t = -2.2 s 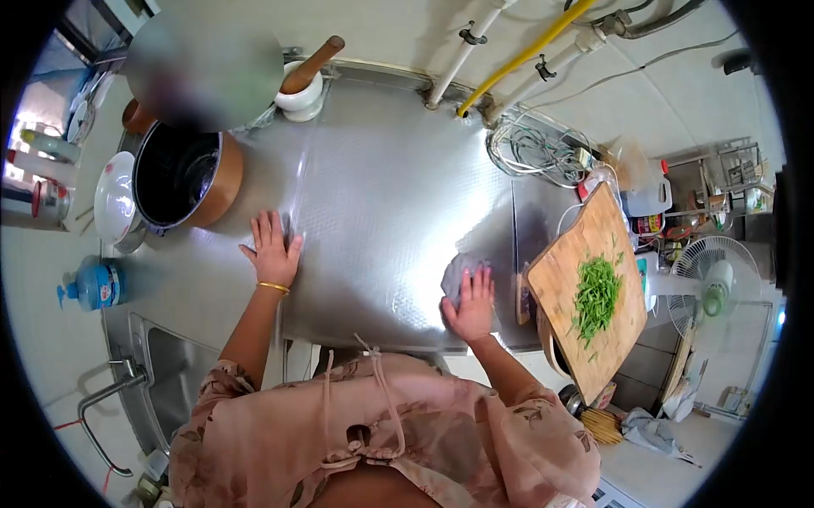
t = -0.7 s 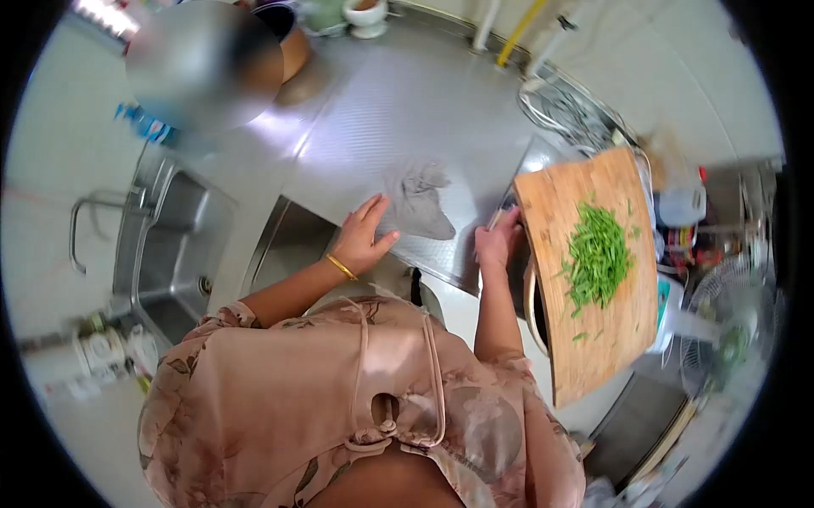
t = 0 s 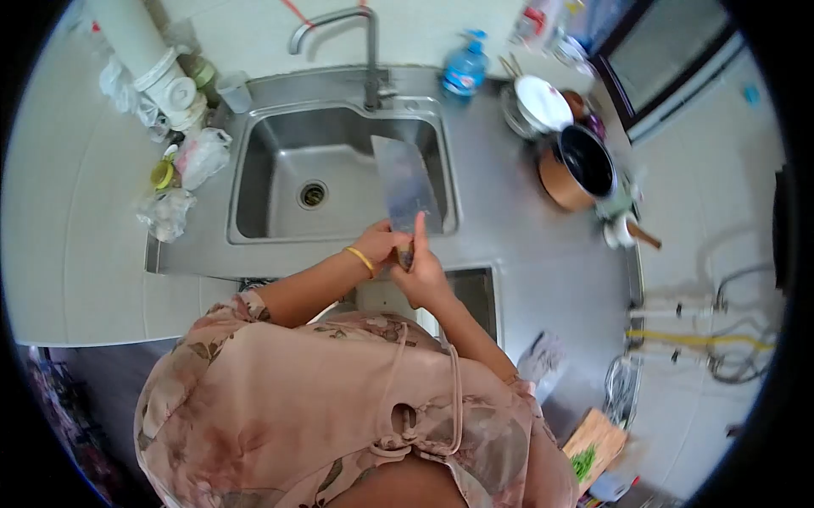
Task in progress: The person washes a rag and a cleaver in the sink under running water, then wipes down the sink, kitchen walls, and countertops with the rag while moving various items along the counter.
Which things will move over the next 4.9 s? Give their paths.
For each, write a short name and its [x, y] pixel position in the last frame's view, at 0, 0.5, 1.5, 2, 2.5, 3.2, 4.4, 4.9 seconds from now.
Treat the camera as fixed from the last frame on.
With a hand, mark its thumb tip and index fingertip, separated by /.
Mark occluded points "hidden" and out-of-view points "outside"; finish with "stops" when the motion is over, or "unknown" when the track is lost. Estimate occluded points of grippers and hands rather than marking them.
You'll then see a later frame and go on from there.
steel cleaver: [406, 197] [295, 114] [296, 105] [288, 106] [289, 118] [307, 92] [307, 82] [301, 98]
left hand: [411, 233]/[414, 226] [298, 141]/[299, 142] [298, 124]/[301, 127] [294, 152]/[293, 155] [289, 147]/[289, 152] [300, 125]/[308, 137] [281, 124]/[300, 125] [296, 123]/[303, 129]
right hand: [396, 262]/[425, 214] [396, 66]/[404, 72] [299, 130]/[293, 114] [276, 137]/[273, 112] [286, 128]/[289, 104] [326, 90]/[323, 93] [283, 134]/[286, 104] [292, 102]/[312, 86]

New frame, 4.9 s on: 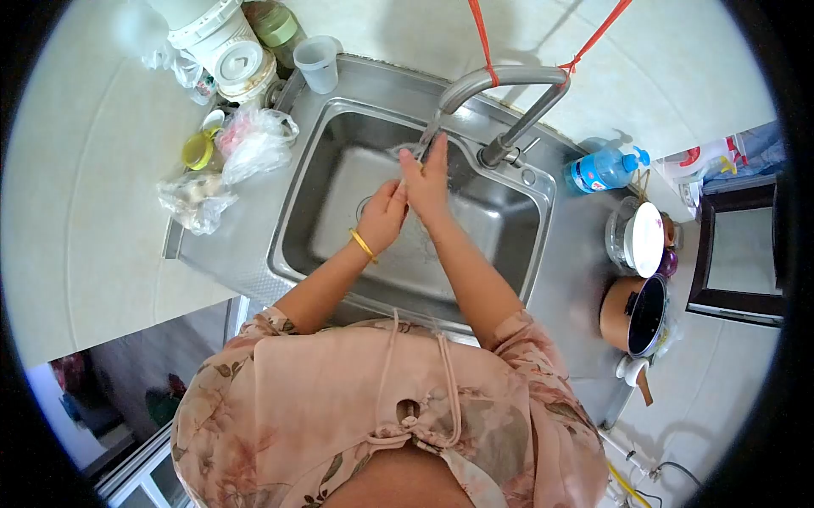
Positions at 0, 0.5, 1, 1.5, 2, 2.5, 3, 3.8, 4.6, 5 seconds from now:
steel cleaver: [421, 155] [427, 134] [412, 154] [422, 174] [403, 174] [411, 187] [406, 187] [399, 182] stops
left hand: [403, 190]/[407, 192] [419, 223]/[431, 216] [428, 207]/[431, 227] [419, 245]/[423, 237] [408, 249]/[407, 240] [407, 262]/[415, 241] [392, 263]/[403, 242] [376, 262]/[389, 243] [373, 258]/[386, 240] [370, 260]/[379, 249]
right hand: [406, 151]/[439, 132] [428, 158]/[407, 167] [415, 184]/[397, 205] [386, 198]/[391, 161] [405, 182]/[405, 171] [452, 137]/[461, 133] [458, 136]/[455, 139] [444, 127]/[440, 132] [465, 146]/[455, 132] [474, 153]/[461, 135]

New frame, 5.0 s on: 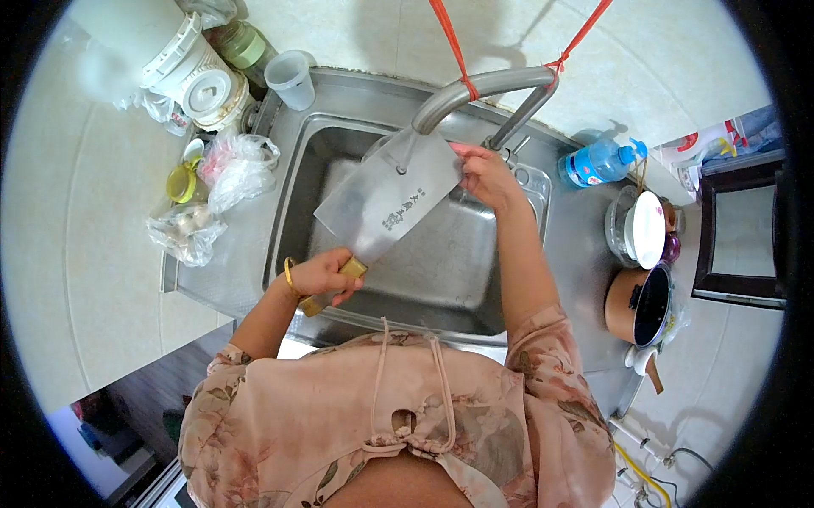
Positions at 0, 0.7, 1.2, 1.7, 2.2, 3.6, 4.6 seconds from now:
steel cleaver: [387, 201] [390, 209] [396, 181] [395, 189] [387, 164] [425, 166] [407, 181]
left hand: [361, 286]/[370, 272] [380, 281]/[394, 262] [390, 266]/[389, 257] [400, 262]/[398, 255] [391, 248]/[395, 244] [397, 205]/[399, 212] [375, 208]/[380, 191]
right hand: [460, 164]/[445, 145] [388, 164]/[415, 129] [370, 187]/[380, 165] [387, 169]/[397, 170] [379, 197]/[388, 182] [448, 151]/[442, 142] [352, 209]/[363, 167]

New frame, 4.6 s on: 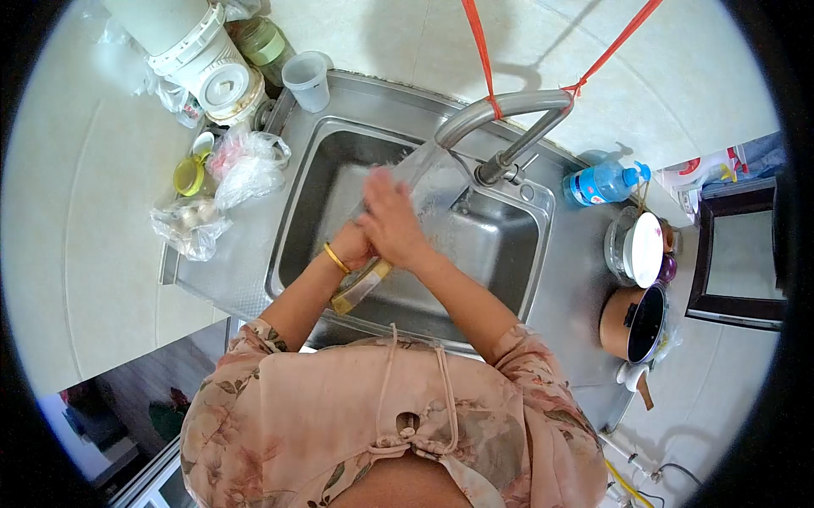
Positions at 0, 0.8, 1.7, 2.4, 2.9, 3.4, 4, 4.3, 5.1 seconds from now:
steel cleaver: [420, 190] [411, 172] [421, 170] [411, 175] [418, 174] [418, 175] [416, 175] [419, 173] [396, 194]
left hand: [386, 216]/[392, 199] [371, 176]/[398, 180] [347, 175]/[382, 179] [391, 199]/[394, 193] [362, 191]/[379, 210] [347, 191]/[369, 211] [355, 188]/[373, 207] [392, 233]/[366, 207] [378, 244]/[363, 262]
right hand: [364, 215]/[377, 174] [443, 154]/[429, 151] [412, 199]/[407, 197] [464, 160]/[445, 149] [469, 163]/[450, 150] [473, 168]/[453, 155] [470, 169]/[449, 157] [466, 167]/[446, 153] [411, 157]/[431, 119]

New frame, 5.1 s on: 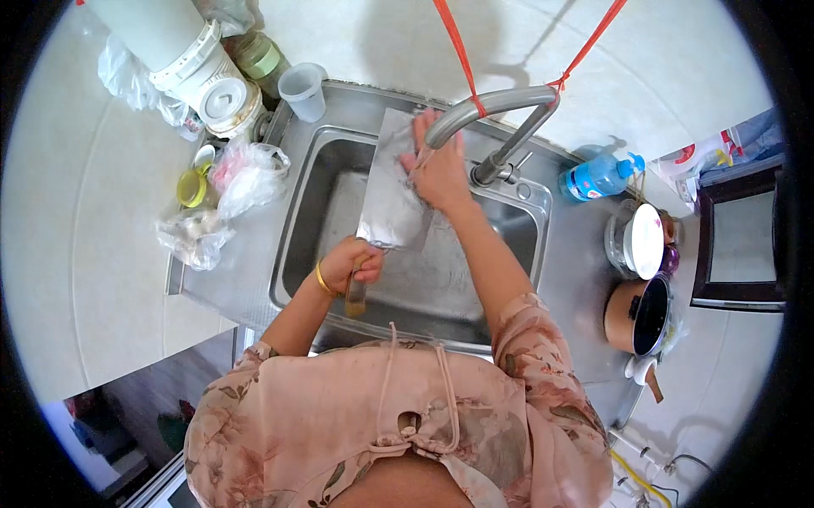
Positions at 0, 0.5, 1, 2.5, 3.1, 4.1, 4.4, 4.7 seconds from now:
gray rag: hidden hidden [536, 456] [536, 456] [536, 456] [529, 476] [521, 495] [521, 495]
steel cleaver: [392, 197] [391, 186] [390, 227] [642, 329] [640, 341] stops
left hand: [376, 246]/[362, 264] [398, 219]/[402, 229] [396, 247]/[400, 254] [435, 306]/[436, 305] [449, 323]/[447, 318] outside/[511, 502] outside outside
right hand: [404, 160]/[422, 123] [490, 156]/[545, 147] [498, 152]/[542, 147] [645, 352]/[637, 351] [538, 425]/[549, 427] [519, 469]/[527, 473] [479, 504]/[486, 506] outside

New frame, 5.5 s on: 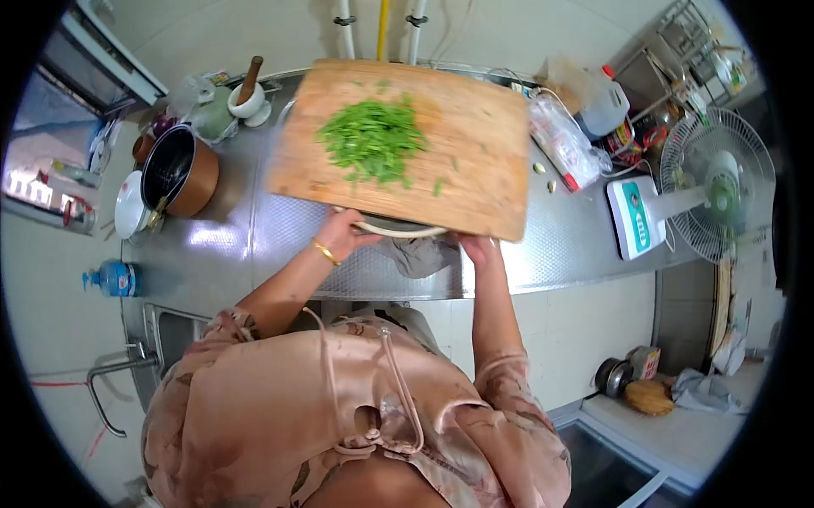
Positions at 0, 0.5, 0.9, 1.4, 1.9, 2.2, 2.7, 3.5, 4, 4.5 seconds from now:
gray rag: [421, 255] [416, 247] [550, 246] [548, 224] [521, 146] [520, 174] [494, 143] [443, 104] [501, 117] outside
wooden cutting board with chopped greens: [404, 146] [339, 151] [343, 145] stops
cream-rimmed basin: [401, 225] [337, 228] stops
bundle of white and green cables: [490, 74] [490, 74] [490, 74] [490, 74] [490, 74] [478, 91] [474, 77] [482, 51] [481, 53] [468, 95]
white power strip: [523, 89] [523, 89] [523, 89] [523, 89] [523, 89] [523, 89] [524, 91] [527, 83] [528, 85] [508, 96]
left hand: [361, 219]/[361, 197] [296, 227]/[305, 215] [329, 263]/[333, 253] [507, 240]/[491, 225] [486, 169]/[472, 168] [469, 93]/[470, 120] [471, 83]/[468, 92] [488, 57]/[483, 65] [481, 62]/[477, 68] [447, 113]/[446, 120]
right hand: [478, 202]/[467, 195] [393, 248]/[400, 223] [542, 252]/[559, 243] [545, 245]/[546, 223] [500, 148]/[503, 129] [491, 186]/[482, 169] [462, 158]/[454, 139] [408, 114]/[400, 106] [471, 117]/[466, 108] outside

